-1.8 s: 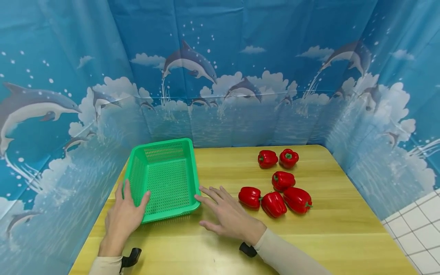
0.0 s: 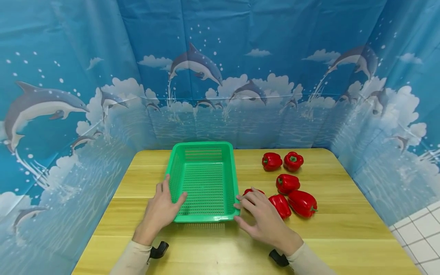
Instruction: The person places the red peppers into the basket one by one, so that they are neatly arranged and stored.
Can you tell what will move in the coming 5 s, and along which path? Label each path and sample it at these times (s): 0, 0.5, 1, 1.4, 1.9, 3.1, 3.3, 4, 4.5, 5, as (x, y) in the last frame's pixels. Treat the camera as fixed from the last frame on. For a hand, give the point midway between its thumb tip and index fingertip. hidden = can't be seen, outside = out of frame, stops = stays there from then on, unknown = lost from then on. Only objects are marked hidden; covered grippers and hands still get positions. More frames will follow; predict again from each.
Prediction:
red bell pepper: (253, 196) (253, 196) (253, 196) (253, 196) (253, 196) (254, 195) (255, 191) (255, 169) (242, 160) (223, 155)
right hand: (241, 213) (250, 212) (261, 199) (260, 198) (260, 198) (261, 196) (261, 192) (264, 169) (250, 160) (228, 153)

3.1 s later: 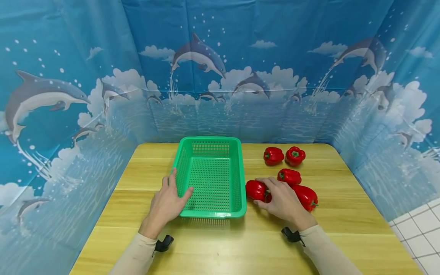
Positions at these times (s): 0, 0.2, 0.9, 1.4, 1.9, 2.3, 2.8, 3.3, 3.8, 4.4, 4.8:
red bell pepper: (256, 190) (257, 186) (258, 165) (245, 155) (226, 150) (211, 149) (200, 151) (196, 155) stops
right hand: (263, 191) (263, 186) (267, 164) (253, 155) (230, 148) (214, 148) (204, 151) (200, 154) (201, 153) (205, 150) (215, 155)

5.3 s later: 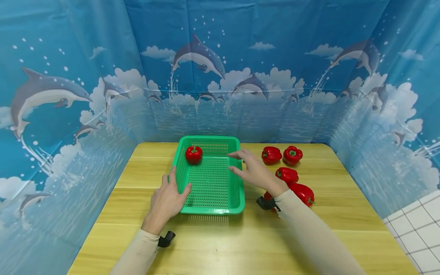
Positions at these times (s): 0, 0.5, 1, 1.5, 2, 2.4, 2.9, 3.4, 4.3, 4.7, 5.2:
red bell pepper: (272, 199) (272, 199) (272, 199) (272, 199) (272, 199) (275, 198) (275, 197) (271, 195) (263, 187) (260, 177) (254, 164)
right hand: (235, 162) (254, 173) (269, 185) (276, 192) (276, 195) (274, 197) (274, 196) (271, 192) (265, 181) (263, 173) (257, 161)

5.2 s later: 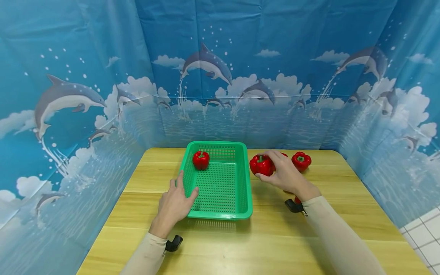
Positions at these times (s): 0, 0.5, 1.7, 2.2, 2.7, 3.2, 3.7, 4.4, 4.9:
red bell pepper: (261, 166) (253, 159) (226, 152) (218, 151) (215, 154) (216, 157) (216, 160) stops
right hand: (264, 165) (256, 160) (229, 152) (222, 151) (219, 154) (221, 156) (221, 158) (222, 158) (227, 155)

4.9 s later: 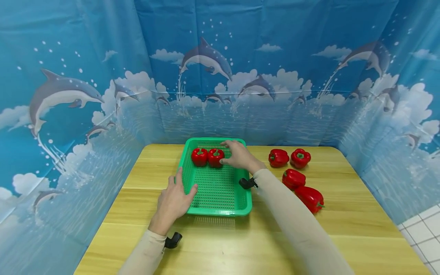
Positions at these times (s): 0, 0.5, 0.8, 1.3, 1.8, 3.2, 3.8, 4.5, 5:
right hand: (227, 152) (233, 156) (237, 159) (247, 164) (258, 169) (289, 176) (291, 176) stops

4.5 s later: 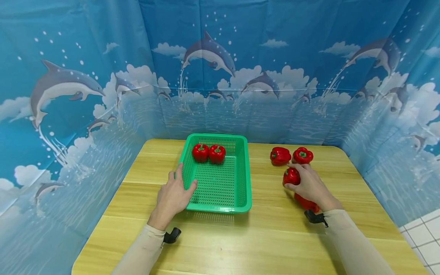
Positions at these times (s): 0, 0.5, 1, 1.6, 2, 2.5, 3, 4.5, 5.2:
red bell pepper: (293, 177) (293, 177) (293, 178) (291, 175) (286, 171) (274, 167) (261, 163) (221, 154) (207, 158)
right hand: (293, 175) (295, 175) (295, 175) (294, 172) (289, 168) (278, 163) (265, 159) (224, 150) (213, 157)

